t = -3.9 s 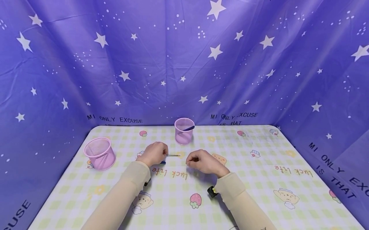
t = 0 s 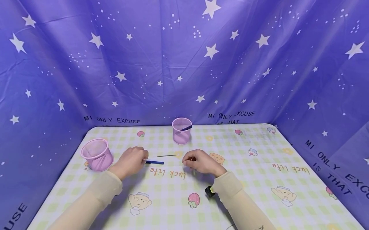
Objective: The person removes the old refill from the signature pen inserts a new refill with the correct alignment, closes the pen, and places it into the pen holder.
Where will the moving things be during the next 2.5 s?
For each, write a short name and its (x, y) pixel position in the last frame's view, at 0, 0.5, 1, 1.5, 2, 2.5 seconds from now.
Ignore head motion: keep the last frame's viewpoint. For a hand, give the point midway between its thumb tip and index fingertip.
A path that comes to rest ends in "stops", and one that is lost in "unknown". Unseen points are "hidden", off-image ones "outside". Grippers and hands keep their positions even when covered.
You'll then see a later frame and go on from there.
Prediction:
left hand: (148, 161) (143, 159) (137, 157) (126, 154) (118, 149) (106, 148)

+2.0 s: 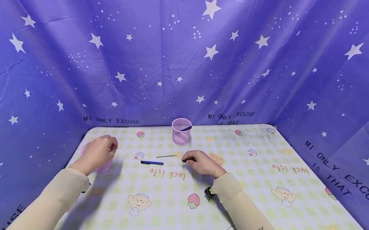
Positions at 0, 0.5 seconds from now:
left hand: (118, 149) (105, 148)

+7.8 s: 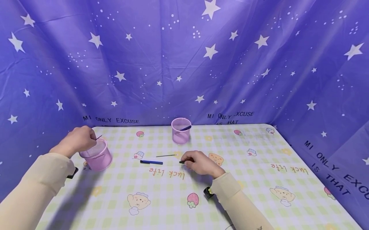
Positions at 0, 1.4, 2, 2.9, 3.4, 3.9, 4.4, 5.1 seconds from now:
thin pen refill: (97, 139) (118, 137) (125, 141) (135, 145) (141, 152) (146, 159) (150, 161) (156, 163)
left hand: (98, 143) (120, 141) (126, 145) (137, 150) (147, 156) (151, 161) (152, 164) (159, 164)

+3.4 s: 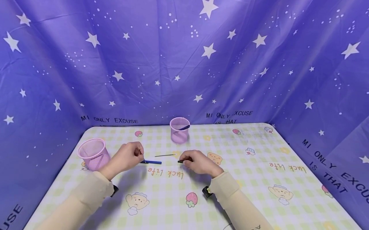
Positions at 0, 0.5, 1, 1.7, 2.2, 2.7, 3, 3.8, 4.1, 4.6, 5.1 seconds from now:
thin pen refill: (139, 151) (145, 158) (148, 161) (155, 163) (157, 165) (157, 164) (159, 165) (160, 165) (161, 165) (163, 166) (166, 166)
left hand: (145, 156) (149, 161) (150, 164) (157, 164) (157, 167) (157, 166) (159, 168) (159, 168) (160, 167) (163, 168) (165, 167)

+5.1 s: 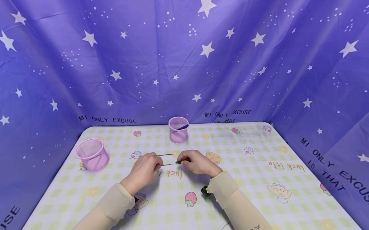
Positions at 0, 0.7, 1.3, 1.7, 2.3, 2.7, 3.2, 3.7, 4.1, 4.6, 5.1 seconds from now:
left hand: (164, 167) (166, 166) (168, 167) (169, 168) (172, 168) (175, 168) (170, 168) stops

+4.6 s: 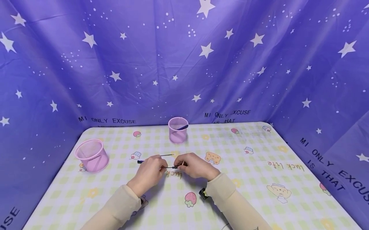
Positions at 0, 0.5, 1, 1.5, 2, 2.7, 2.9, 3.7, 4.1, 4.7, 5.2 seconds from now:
blue pen barrel: (141, 162) (141, 162) (141, 162) (141, 162) (141, 162) (141, 162) (141, 162) (150, 162) stops
left hand: (170, 169) (170, 169) (169, 169) (169, 168) (170, 168) (162, 165) (159, 165) (151, 162) (151, 163) (153, 163) (152, 167)

